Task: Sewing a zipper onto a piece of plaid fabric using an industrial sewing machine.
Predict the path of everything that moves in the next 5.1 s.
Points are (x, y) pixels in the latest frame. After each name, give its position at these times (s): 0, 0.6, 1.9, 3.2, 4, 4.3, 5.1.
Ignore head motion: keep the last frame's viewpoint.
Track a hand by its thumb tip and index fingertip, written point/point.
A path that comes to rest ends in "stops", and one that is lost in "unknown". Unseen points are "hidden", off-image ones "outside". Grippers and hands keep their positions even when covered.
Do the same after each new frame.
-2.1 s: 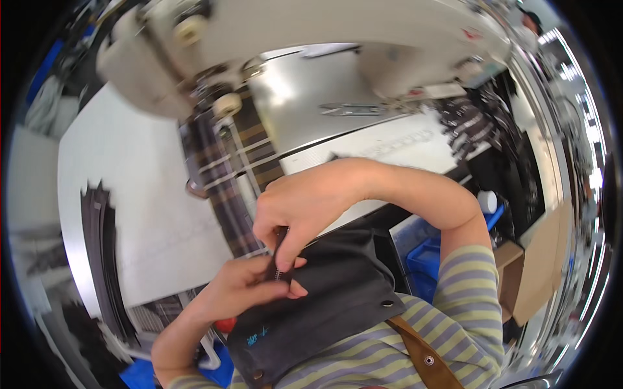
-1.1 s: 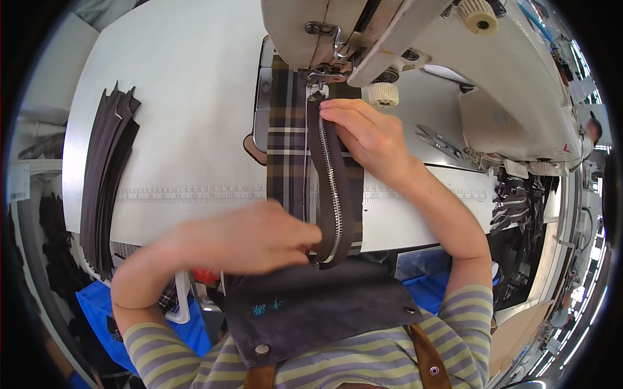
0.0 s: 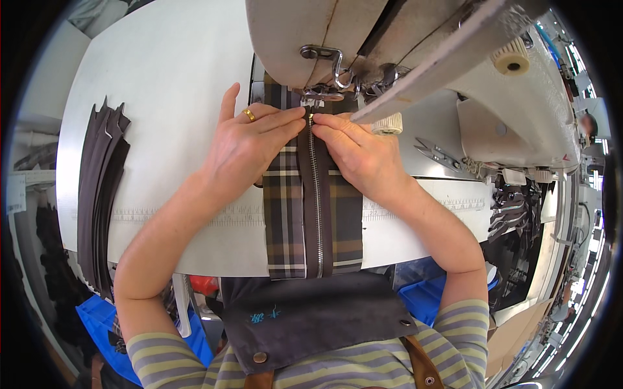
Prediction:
plaid fabric panel: (297, 180) (296, 180) hidden (332, 202) (335, 203) (333, 207) (338, 199)
dark brown fabric strip: hidden hidden (90, 199) (270, 207) (268, 204) (267, 204) (273, 204)
left hand: (282, 136)/(298, 123) (282, 136)/(298, 124) (96, 161)/(95, 162) (270, 144)/(296, 119) (272, 143)/(299, 120) (271, 144)/(297, 121) (282, 158)/(300, 121)

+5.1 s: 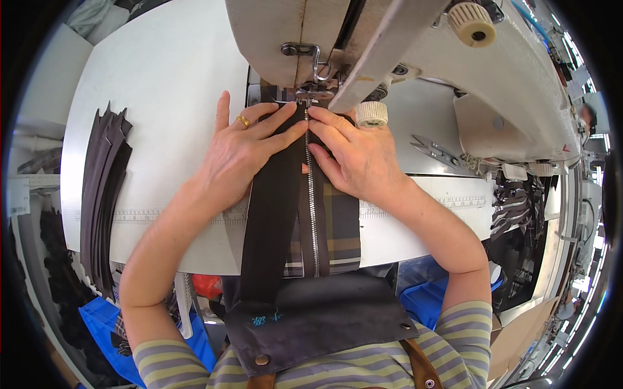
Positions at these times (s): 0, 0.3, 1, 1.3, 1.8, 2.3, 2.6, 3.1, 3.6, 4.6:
plaid fabric panel: (337, 199) (337, 198) (340, 179) (335, 178) (330, 177) (334, 177) (337, 183) (338, 180) (338, 177) (339, 194)
left hand: (280, 159)/(297, 122) (278, 151)/(298, 117) (285, 152)/(309, 117) (288, 158)/(301, 117) (287, 159)/(298, 117) (283, 156)/(300, 116) (274, 150)/(303, 116) (287, 154)/(300, 115) (285, 151)/(301, 115) (266, 144)/(297, 127)
right hand: (314, 150)/(319, 132) (314, 144)/(319, 129) (593, 147)/(591, 147) (581, 144)/(573, 138) (435, 136)/(436, 125) (348, 109)/(349, 96) (332, 124)/(326, 110) (344, 110)/(353, 109) (354, 106)/(362, 108) (317, 143)/(313, 122)

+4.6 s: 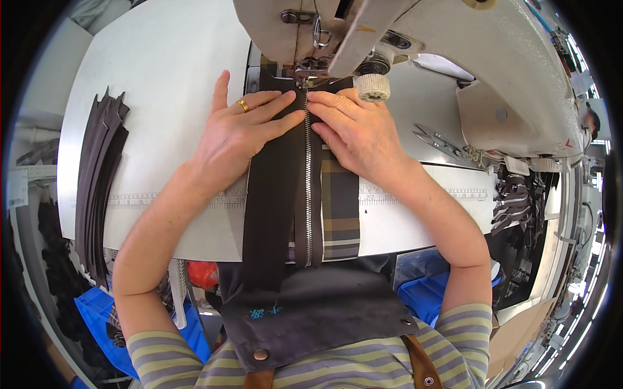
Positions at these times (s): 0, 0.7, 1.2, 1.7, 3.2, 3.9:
dark brown zipper with metal teeth: (309, 175) (308, 176) (310, 169) (313, 177) (318, 183) (314, 192)
plaid fabric panel: (338, 180) (337, 179) (339, 160) (339, 162) (342, 162) (340, 177)
dark brown fabric strip: (271, 185) (273, 185) (281, 184) (278, 187) (280, 191) (282, 202)
left hand: (264, 128)/(296, 111) (253, 122)/(298, 101) (267, 251)/(285, 228) (269, 245)/(283, 226) (280, 260)/(290, 237) (273, 260)/(290, 237)
right hand: (316, 128)/(312, 106) (325, 124)/(314, 107) (330, 267)/(315, 258) (329, 260)/(317, 255) (318, 263)/(308, 252) (324, 277)/(316, 275)

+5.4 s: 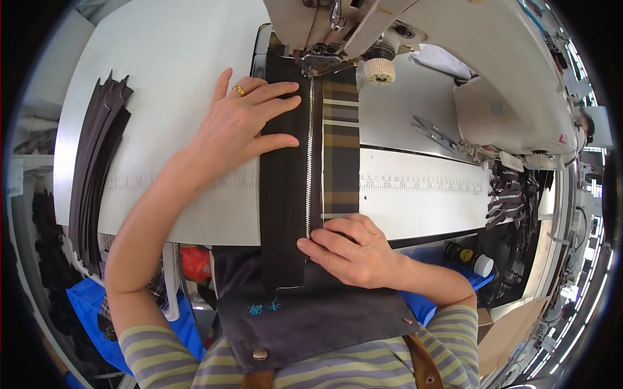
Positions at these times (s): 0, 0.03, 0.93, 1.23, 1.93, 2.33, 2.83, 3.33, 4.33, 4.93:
dark brown zipper with metal teeth: (311, 156) (310, 156) (311, 121) (311, 99) (311, 89) (312, 86) (311, 87) (313, 85) (315, 76) (311, 80)
plaid fabric panel: (340, 136) (339, 137) (340, 130) (339, 122) (307, 176) (307, 153) (308, 152) (306, 146) stops
dark brown fabric strip: (284, 170) (284, 171) (287, 128) (288, 117) (284, 76) (281, 62) (282, 62) (280, 60) stops
left hand: (286, 139)/(292, 96) (286, 140)/(293, 96) (285, 135)/(298, 100) (286, 131)/(300, 97) (290, 124)/(302, 93) (286, 103)/(301, 90) (287, 103)/(300, 90) (287, 96)/(302, 84) (292, 100)/(298, 82) (295, 88)/(296, 78)
right hand: (320, 255)/(304, 242) (320, 255)/(304, 242) (317, 236)/(304, 204) (316, 204)/(306, 174) (316, 132)/(308, 104) (324, 117)/(312, 98) (326, 118)/(313, 100) (337, 75)/(328, 81) (312, 98)/(315, 88) (326, 109)/(330, 95)

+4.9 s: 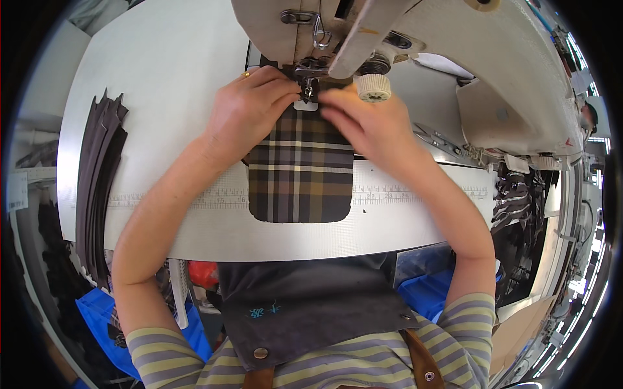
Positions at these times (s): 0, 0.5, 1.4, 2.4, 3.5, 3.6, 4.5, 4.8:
plaid fabric panel: (302, 160) (290, 118) (296, 135) (300, 157) (300, 147) (300, 147) (298, 137) (296, 128)
dark brown fabric strip: (275, 66) (268, 76) (274, 82) (278, 78) (275, 63) (274, 63) (255, 72) (219, 97)
left hand: (293, 99)/(292, 89) (285, 91)/(291, 87) (292, 92)/(291, 91) (271, 112)/(294, 102) (274, 95)/(293, 90) (274, 95)/(293, 90) (260, 20)/(250, 9) outside
right hand: (325, 119)/(328, 105) (266, 154)/(265, 139) (307, 184)/(300, 167) (333, 126)/(309, 107) (333, 108)/(308, 92) (333, 108)/(309, 92) (330, 104)/(310, 93) (337, 101)/(328, 90)

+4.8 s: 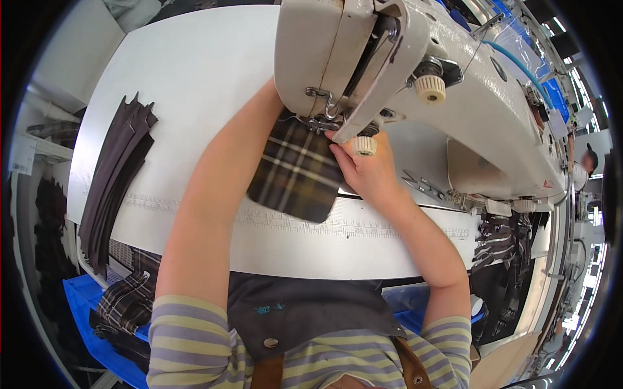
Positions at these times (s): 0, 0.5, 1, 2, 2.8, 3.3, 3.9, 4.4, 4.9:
dark brown zipper with metal teeth: hidden (163, 156) (291, 210) (284, 228) (298, 232) (308, 216) stops
plaid fabric panel: (298, 165) (226, 131) (271, 186) (266, 200) (269, 207) (276, 189) (270, 204) (274, 204) (276, 204)
dark brown fabric strip: (234, 130) (172, 176) (313, 215) (308, 235) (321, 236) (329, 222) stops
left hand: (309, 41)/(288, 25) (136, 177)/(149, 171) (301, 288)/(328, 253) (270, 168)/(277, 163) (277, 168)/(306, 146) (282, 137)/(292, 119) (283, 168)/(290, 143) (292, 167)/(300, 142) (293, 172)/(299, 147)
right hand: (335, 147)/(328, 137) (310, 182)/(302, 153) (326, 140)/(335, 122) (306, 200)/(311, 196) (321, 202)/(317, 193) (331, 163)/(325, 155) (319, 165)/(311, 154) (330, 161)/(323, 153) (328, 166)/(320, 157)

